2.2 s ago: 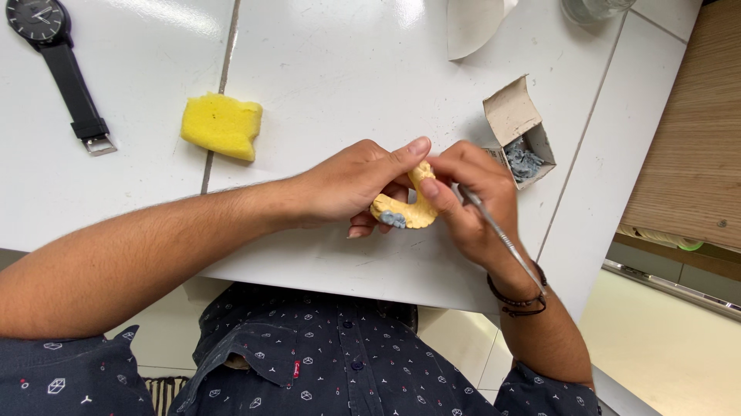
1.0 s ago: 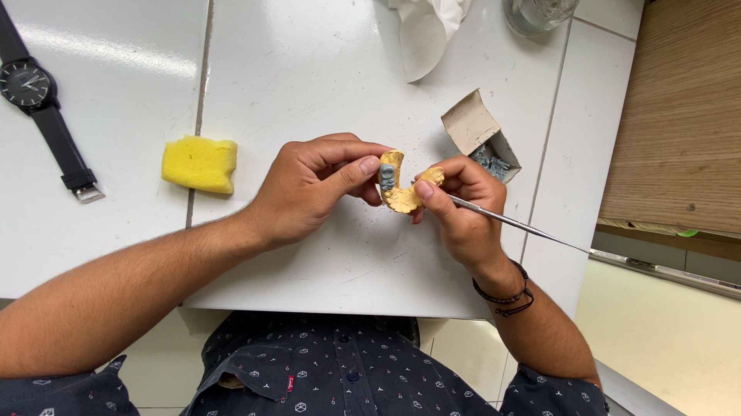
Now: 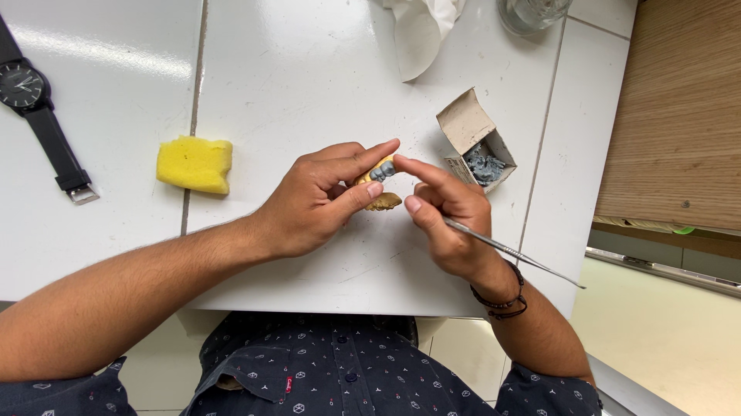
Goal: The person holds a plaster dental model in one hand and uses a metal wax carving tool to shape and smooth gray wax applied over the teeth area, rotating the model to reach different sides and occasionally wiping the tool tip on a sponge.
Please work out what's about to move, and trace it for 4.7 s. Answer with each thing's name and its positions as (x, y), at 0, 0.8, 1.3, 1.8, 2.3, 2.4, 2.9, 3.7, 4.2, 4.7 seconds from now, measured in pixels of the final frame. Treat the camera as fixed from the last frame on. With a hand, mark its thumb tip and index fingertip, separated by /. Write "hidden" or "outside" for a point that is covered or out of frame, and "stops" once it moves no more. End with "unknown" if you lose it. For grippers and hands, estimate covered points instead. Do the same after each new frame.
yellow plaster dental model with gray wax: (377, 179) (376, 165) (376, 169) (382, 174) (387, 180) (387, 181) (384, 180) (376, 175) (364, 187) (383, 192)
metal wax carving tool: (500, 246) (500, 256) (507, 251) (486, 227) (492, 223) (491, 223) (486, 221) (539, 187) (525, 193) (497, 230)
left hand: (377, 186)/(400, 140) (370, 173)/(394, 130) (373, 181)/(398, 135) (389, 204)/(402, 147) (387, 202)/(403, 162) (387, 200)/(405, 164) (381, 194)/(402, 162) (383, 199)/(391, 141) (382, 204)/(391, 177) (383, 216)/(400, 158)
right hand: (412, 198)/(404, 154) (402, 211)/(397, 164) (445, 197)/(402, 192) (432, 200)/(435, 187) (424, 198)/(438, 202) (423, 198)/(438, 202) (416, 198)/(430, 204) (489, 160)/(463, 144) (521, 156)/(459, 175) (429, 195)/(434, 185)

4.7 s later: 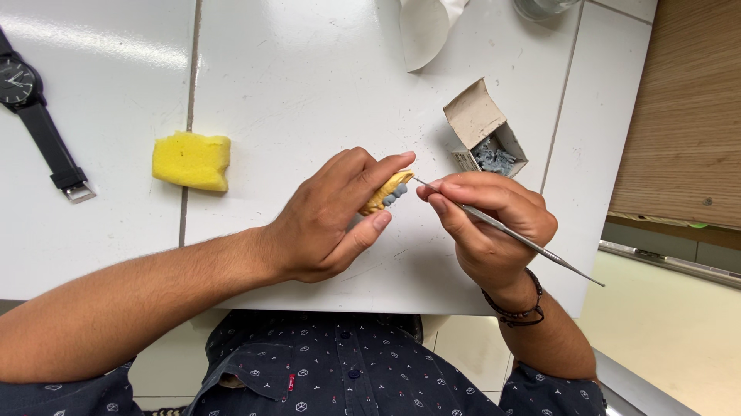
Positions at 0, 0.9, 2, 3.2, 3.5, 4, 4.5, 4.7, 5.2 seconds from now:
metal wax carving tool: (509, 232) (506, 237) (525, 230) (497, 249) (497, 248) (496, 254) (493, 264) (492, 262) (492, 257)
left hand: (388, 216)/(407, 155) (400, 219)/(407, 164) (400, 226)/(406, 158) (398, 226)/(406, 166) unknown
right hand: (437, 194)/(442, 184) (427, 199)/(440, 202) (448, 188)/(445, 179) (419, 202)/(439, 208) (419, 202)/(439, 208) stops

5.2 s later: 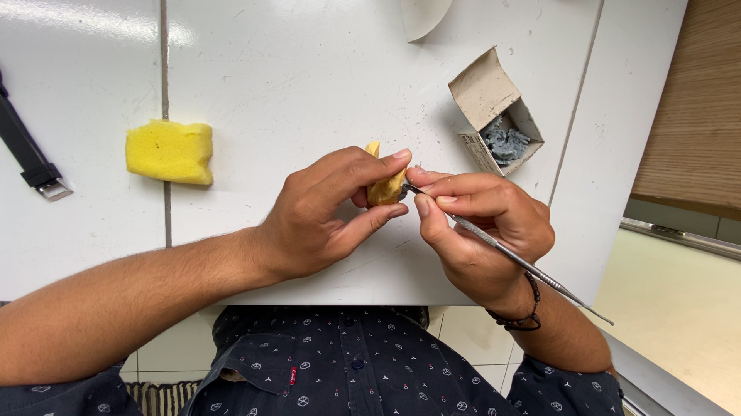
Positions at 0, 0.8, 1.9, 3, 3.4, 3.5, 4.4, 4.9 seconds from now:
yellow plaster dental model with gray wax: (388, 186) (392, 185) (358, 226) (360, 226) (359, 227) (359, 227) (350, 242) (350, 247)
metal wax carving tool: (507, 252) (530, 235) (494, 283) (473, 305) (467, 305) (467, 305) (475, 312) (483, 301)
left hand: (400, 214)/(407, 154) (394, 215)/(411, 147) (397, 245)/(370, 220) (399, 242)/(375, 217) (397, 241)/(375, 219) (397, 242)/(375, 219) (386, 260)/(359, 234) (381, 278)/(353, 242)
right hand: (421, 196)/(445, 201) (447, 190)/(472, 188) (414, 241)/(438, 232) (387, 253)/(411, 244) (386, 252)/(411, 246) (386, 252)/(411, 247) (405, 275)/(434, 260) (415, 269)/(446, 251)

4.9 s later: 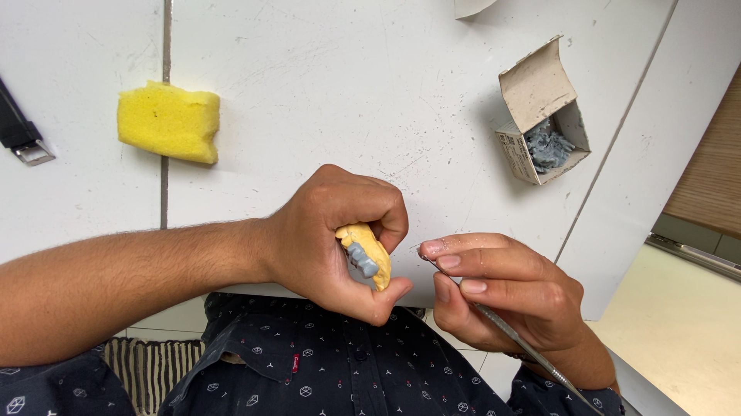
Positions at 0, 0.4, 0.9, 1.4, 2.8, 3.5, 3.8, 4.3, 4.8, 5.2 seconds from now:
yellow plaster dental model with gray wax: (365, 253) (364, 256) (386, 237) (396, 216) (411, 202) (409, 203) (412, 208) stops
metal wax carving tool: (512, 334) (511, 333) (503, 328) (516, 303) (516, 291) (513, 292) (523, 297) stops
left hand: (396, 290)/(369, 249) (395, 293)/(372, 253) (419, 247)/(404, 224) (416, 229)/(406, 199) (425, 245)/(438, 152) (423, 244)/(437, 151) (422, 253)/(438, 155) stops
right hand: (433, 283)/(478, 275) (433, 281)/(477, 273) (419, 265)/(457, 261) (433, 234)/(468, 233) (436, 220)/(470, 224) (435, 220)/(467, 225) (443, 224)/(479, 227) stops

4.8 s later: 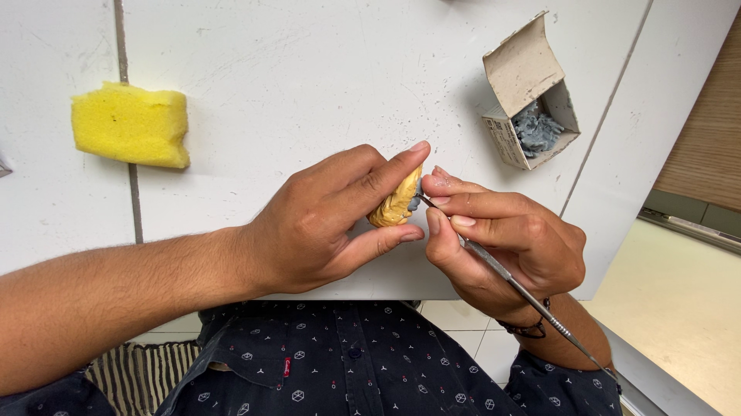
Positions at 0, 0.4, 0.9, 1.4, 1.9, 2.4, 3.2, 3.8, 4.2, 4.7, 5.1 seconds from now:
yellow plaster dental model with gray wax: (397, 200) (398, 203) (398, 205) (397, 205) (396, 204) (406, 208) (398, 200) (395, 199) (398, 200) (369, 222) (361, 227)
metal wax carving tool: (514, 283) (517, 288) (516, 286) (517, 295) (517, 293) (541, 290) (521, 292) (510, 288) (527, 286) (590, 239) (527, 274)
left hand: (411, 245)/(424, 144) (411, 244)/(425, 147) (411, 247)/(427, 150) (410, 247)/(426, 151) (410, 248)/(427, 151) (404, 243)/(445, 166) (405, 225)/(436, 147) (403, 225)/(432, 147) (404, 230)/(435, 152) (389, 245)/(395, 210) (388, 240)/(355, 221)
right hand: (428, 210)/(464, 219) (430, 215)/(465, 219) (431, 216)/(465, 220) (427, 220)/(459, 224) (427, 220)/(459, 222) (465, 229)/(503, 225) (429, 216)/(464, 217) (423, 217)/(457, 220) (449, 215)/(482, 219) (526, 165)/(552, 178) (437, 226)/(461, 224)

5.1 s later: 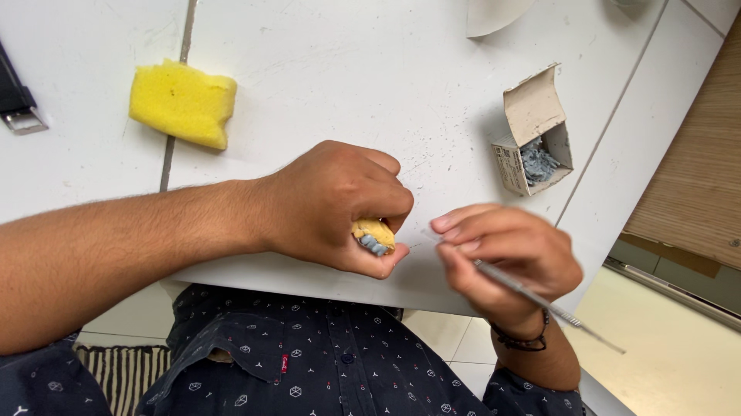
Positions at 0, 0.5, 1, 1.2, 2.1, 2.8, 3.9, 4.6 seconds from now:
yellow plaster dental model with gray wax: (373, 236) (373, 248) (373, 253) (374, 251) (376, 254) (398, 238) (388, 265) (388, 294)
metal wax carving tool: (521, 290) (487, 315) (483, 312) (477, 316) (476, 319) (500, 308) (482, 301) (485, 318)
left hand: (395, 250)/(369, 229) (378, 265)/(368, 244) (374, 267)/(372, 249) (376, 266)/(375, 247) (379, 271)/(375, 248) (415, 243)/(395, 224) (416, 292)/(395, 257) (408, 312)/(398, 277)
right hand: (444, 241)/(466, 241) (398, 278)/(420, 269) (394, 278)/(416, 273) (393, 279)/(415, 272) (395, 285)/(414, 275) (455, 277)/(475, 262) (400, 289)/(434, 264) (398, 313)/(435, 289)

